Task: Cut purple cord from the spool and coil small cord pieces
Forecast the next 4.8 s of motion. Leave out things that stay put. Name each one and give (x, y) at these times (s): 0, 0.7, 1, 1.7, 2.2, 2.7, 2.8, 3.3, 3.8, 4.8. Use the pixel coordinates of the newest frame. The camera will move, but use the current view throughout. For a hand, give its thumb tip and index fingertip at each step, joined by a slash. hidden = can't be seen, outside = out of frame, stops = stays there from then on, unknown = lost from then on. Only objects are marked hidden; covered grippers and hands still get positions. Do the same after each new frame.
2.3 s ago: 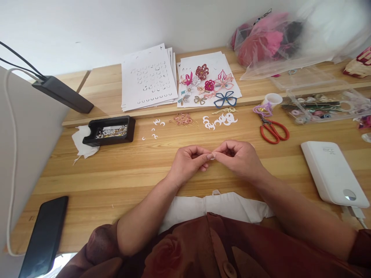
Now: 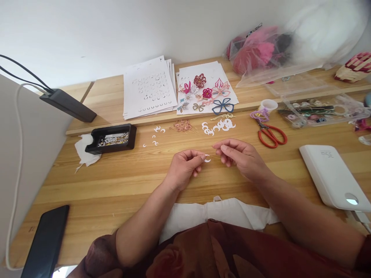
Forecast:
small white crescent piece: (208, 161) (209, 164) (209, 163) (210, 164) (207, 159) (205, 156) (205, 155) (200, 153) (202, 153) (209, 161)
thin gold thread: (216, 154) (216, 161) (215, 158) (217, 160) (211, 155) (209, 155) (208, 155) (206, 155) (206, 156) (212, 156)
left hand: (210, 156)/(204, 159) (213, 158)/(206, 162) (212, 157)/(205, 161) (212, 158)/(206, 162) (209, 154)/(204, 157) (207, 150)/(202, 155) (206, 150)/(201, 154) (201, 148)/(196, 153) (204, 150)/(198, 154) (210, 156)/(205, 160)
right hand: (217, 146)/(214, 148) (215, 153)/(215, 155) (214, 154)/(215, 155) (216, 152)/(216, 152) (213, 154)/(214, 155) (212, 156)/(209, 156) (211, 157)/(209, 156) (212, 157)/(209, 157) (213, 159)/(208, 160) (212, 154)/(215, 157)

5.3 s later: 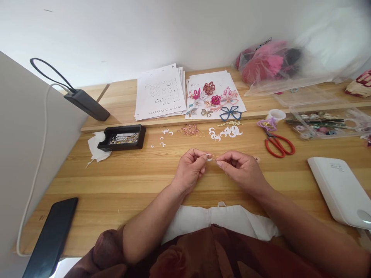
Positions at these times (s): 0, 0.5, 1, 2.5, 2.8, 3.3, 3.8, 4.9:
small white crescent piece: (209, 158) (209, 159) (209, 158) (207, 157) (209, 158) (213, 162) stops
left hand: (211, 154)/(205, 158) (211, 154)/(205, 158) (211, 156)/(206, 159) (210, 152)/(204, 157) (211, 155)/(206, 159) (216, 159)/(210, 163) (213, 162)/(212, 164) (217, 158)/(211, 162)

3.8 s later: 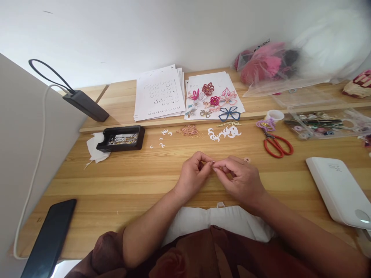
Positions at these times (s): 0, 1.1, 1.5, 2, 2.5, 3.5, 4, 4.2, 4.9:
small white crescent piece: (213, 164) (214, 164) (211, 163) (207, 158) (216, 169) (208, 158) (218, 167) (220, 169) (211, 160)
thin gold thread: hidden hidden (215, 161) (208, 164) (209, 163) (211, 162) (220, 168) (224, 170) hidden
left hand: (213, 163)/(211, 165) (216, 159)/(210, 163) (213, 158)/(208, 162) (209, 156)/(204, 159) (215, 168)/(217, 172) (210, 155)/(205, 160) (213, 166)/(216, 169) (217, 166)/(216, 169) (213, 156)/(208, 160)
right hand: (219, 166)/(216, 170) (215, 163)/(218, 168) (214, 163)/(218, 167) (213, 169)/(210, 169) (219, 165)/(217, 168) (214, 166)/(213, 168) (221, 164)/(219, 168) (218, 160)/(219, 163) (219, 164)/(213, 161)

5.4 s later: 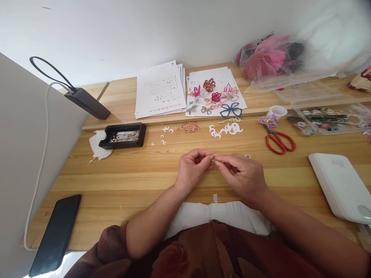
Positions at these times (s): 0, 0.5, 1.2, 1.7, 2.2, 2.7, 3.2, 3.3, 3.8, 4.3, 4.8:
small white crescent piece: (213, 159) (213, 159) (213, 157) (215, 158) (214, 162) (220, 167) (212, 158) (211, 157) (214, 163) (215, 159) (210, 155)
thin gold thread: hidden hidden hidden hidden hidden (226, 166) (216, 157) (214, 156) (216, 156) (218, 157) (214, 158)
left hand: (218, 155)/(213, 157) (218, 156)/(211, 155) (218, 155)/(211, 157) (219, 158)/(215, 157) (211, 159)/(214, 160) (220, 164)/(216, 166) (214, 154)/(208, 156) (212, 153)/(207, 155) (213, 162)/(214, 163) (218, 156)/(211, 159) (211, 154)/(207, 155)

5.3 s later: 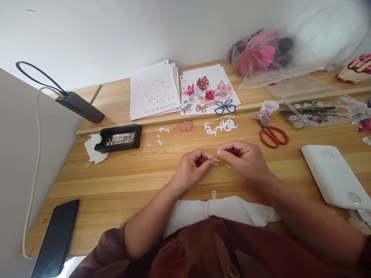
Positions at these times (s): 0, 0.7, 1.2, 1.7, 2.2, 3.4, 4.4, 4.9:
small white crescent piece: (216, 163) (207, 154) (214, 160) (211, 156) (212, 157) (215, 161) stops
thin gold thread: (223, 163) (210, 157) (218, 157) (217, 154) (218, 156) hidden hidden hidden
left hand: (217, 160)/(213, 162) (208, 153)/(204, 154) (217, 157)/(210, 159) (214, 153)/(207, 156) (214, 157)/(211, 157) (216, 163)/(215, 163) stops
right hand: (218, 152)/(218, 155) (215, 160)/(211, 163) (216, 152)/(217, 153) (213, 156)/(212, 155) (216, 156)/(215, 158) (221, 162)/(218, 163) (223, 163)/(213, 162) (225, 163)/(214, 161)

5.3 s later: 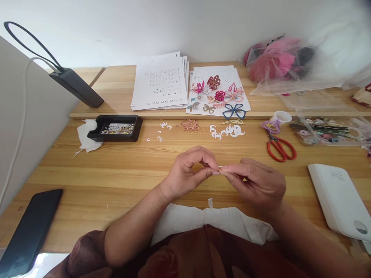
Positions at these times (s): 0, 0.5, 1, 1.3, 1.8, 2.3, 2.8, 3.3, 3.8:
small white crescent piece: (220, 168) (217, 164) stops
left hand: (222, 172)/(219, 172) (222, 165)/(218, 162) (219, 160)/(213, 162) (218, 160)/(211, 163) (221, 163)/(217, 163) (220, 160)/(211, 163) (219, 158)/(210, 161) (219, 158)/(210, 161) (222, 160)/(212, 162)
right hand: (225, 169)/(223, 171) (218, 162)/(220, 166) (218, 163)/(218, 162) (217, 163)/(218, 162) (220, 162)/(220, 166) (221, 159)/(221, 160) (219, 160)/(219, 164) (220, 159)/(216, 159) (222, 158)/(220, 164)

